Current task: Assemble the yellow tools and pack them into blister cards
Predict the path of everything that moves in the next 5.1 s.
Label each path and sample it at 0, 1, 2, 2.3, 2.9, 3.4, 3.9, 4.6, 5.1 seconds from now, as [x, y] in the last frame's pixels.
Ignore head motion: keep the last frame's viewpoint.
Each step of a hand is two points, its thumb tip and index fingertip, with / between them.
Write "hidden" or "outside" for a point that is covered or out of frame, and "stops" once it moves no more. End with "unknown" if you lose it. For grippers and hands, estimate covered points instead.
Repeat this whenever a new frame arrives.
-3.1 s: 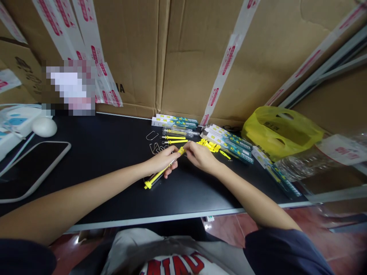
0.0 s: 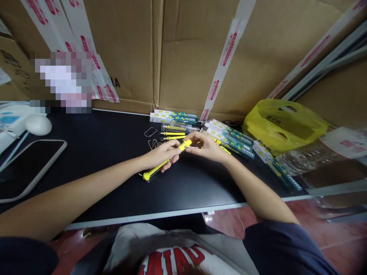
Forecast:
yellow and clear tube spring scale: [167, 160] [169, 157] [170, 157] [171, 155] [192, 141] [202, 137] [203, 137] [198, 139] [199, 138]
left hand: [183, 150]/[181, 150] [180, 150]/[178, 149] [182, 151]/[179, 149] [180, 147]/[179, 146] [188, 151]/[191, 148] [187, 154]/[190, 150] [188, 162]/[190, 163] [186, 162]/[187, 151] [186, 162]/[186, 148]
right hand: [186, 151]/[185, 142] [188, 152]/[182, 141] [189, 152]/[185, 136] [188, 146]/[185, 136] [208, 123]/[205, 122] [214, 116]/[206, 123] [221, 112]/[212, 120] [214, 116]/[206, 125] [215, 116]/[209, 126]

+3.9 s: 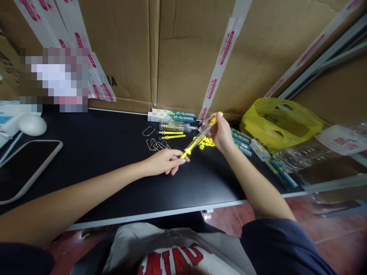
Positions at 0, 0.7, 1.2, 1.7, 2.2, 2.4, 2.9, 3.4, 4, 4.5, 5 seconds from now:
yellow and clear tube spring scale: [201, 136] [196, 137] [197, 136] [187, 139] [177, 148] [166, 150] [161, 149] [160, 148] [149, 150] [153, 153] [155, 156]
long white and teal product box: [235, 146] [235, 146] [235, 146] [235, 146] [235, 146] [235, 146] [228, 138] [227, 138] [219, 136] [207, 152] [201, 159]
left hand: [186, 161]/[189, 162] [185, 161]/[186, 149] [185, 161]/[184, 147] [182, 155]/[181, 135] [179, 155]/[184, 137] [176, 151]/[181, 137] [174, 150]/[177, 137] [178, 150]/[180, 137] [161, 150]/[166, 141] [172, 159]/[173, 142] [171, 159]/[173, 149]
right hand: [219, 110]/[210, 119] [212, 114]/[205, 123] [213, 115]/[208, 124] [197, 127]/[200, 132] [183, 142]/[186, 144] [189, 135]/[188, 139] [219, 138]/[218, 133] [207, 134]/[213, 131] [196, 139]/[192, 131] [186, 156]/[179, 143] [176, 164]/[171, 144]

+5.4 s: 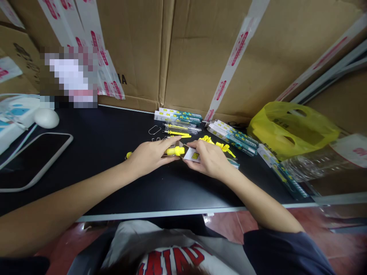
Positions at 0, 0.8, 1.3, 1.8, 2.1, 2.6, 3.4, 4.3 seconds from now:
yellow and clear tube spring scale: [156, 154] [152, 162] [156, 162] [179, 141] [184, 137] [178, 153] hidden hidden
long white and teal product box: [211, 159] [216, 159] [211, 161] [221, 155] [223, 151] [210, 163] stops
left hand: [176, 158]/[181, 139] [170, 165]/[182, 142] [170, 165]/[186, 141] [167, 143]/[167, 133] [166, 133]/[163, 130] [179, 156]/[180, 152] [179, 154]/[179, 151] [177, 157]/[179, 154]
right hand: [185, 159]/[187, 148] [181, 162]/[179, 154] [179, 167]/[179, 160] [193, 149]/[188, 140] [196, 147]/[192, 135] [181, 161]/[182, 148] [183, 159]/[186, 151] [180, 164]/[186, 151]

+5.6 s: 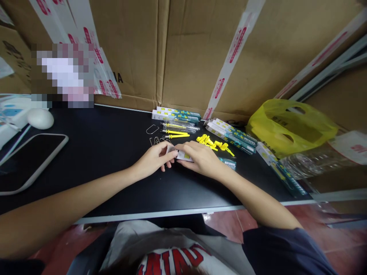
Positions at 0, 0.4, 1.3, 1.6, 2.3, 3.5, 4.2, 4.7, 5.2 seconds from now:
long white and teal product box: [206, 160] [200, 155] [195, 155] [197, 155] [196, 155] [176, 123] [177, 126] [179, 113] [178, 108]
left hand: [178, 153]/[175, 154] [175, 144]/[169, 147] [167, 141]/[161, 140] [170, 145]/[158, 144] [167, 141]/[162, 149] [148, 119]/[140, 125] [150, 123]/[143, 129] [155, 115]/[155, 111] unknown
right hand: [179, 160]/[174, 150] [181, 158]/[180, 143] [178, 159]/[176, 145] [179, 157]/[177, 143] [179, 158]/[177, 144] [198, 135]/[206, 118] [198, 134]/[205, 125] [199, 120]/[202, 115] [195, 113]/[199, 108]

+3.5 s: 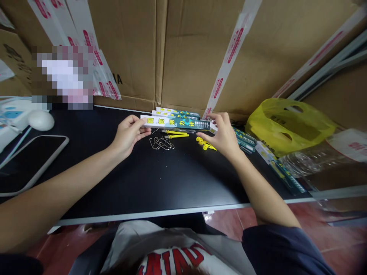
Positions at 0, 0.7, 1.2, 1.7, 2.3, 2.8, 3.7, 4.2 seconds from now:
long white and teal product box: [175, 123] [176, 126] [178, 113] [177, 108] stops
yellow plastic rod: [177, 136] [177, 136] [177, 136] [177, 136] [178, 136] [186, 133] [178, 149] [179, 150]
left hand: [147, 120]/[139, 126] [149, 124]/[143, 129] [155, 115]/[154, 112] unknown
right hand: [197, 135]/[205, 118] [198, 133]/[204, 124] [198, 120]/[201, 115] [194, 113]/[198, 107] [213, 127]/[212, 128] [212, 128]/[210, 130] [199, 140]/[204, 140] [201, 143]/[203, 141]

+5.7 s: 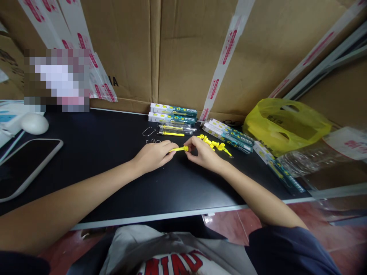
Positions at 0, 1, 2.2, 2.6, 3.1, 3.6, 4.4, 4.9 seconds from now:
yellow plastic rod: [174, 150] [176, 148] [177, 151] [174, 146] [165, 135] [168, 143] [170, 151] [171, 155]
small yellow plastic cap: [186, 148] [188, 146] [171, 151] hidden hidden hidden hidden hidden
metal wire hook: hidden hidden hidden hidden [166, 148] [186, 154] [184, 160] [183, 155]
left hand: [173, 152]/[177, 149] [173, 149]/[173, 149] [175, 153]/[177, 152] [164, 144]/[172, 145] [168, 136]/[169, 140] [170, 144]/[174, 143] [175, 152]/[175, 152] [177, 157]/[176, 157]
right hand: [188, 152]/[186, 149] [188, 150]/[187, 145] [183, 153]/[183, 151] [186, 145]/[183, 146] [177, 159]/[173, 149] [188, 151]/[182, 150] [187, 159]/[188, 160] [180, 155]/[183, 154]

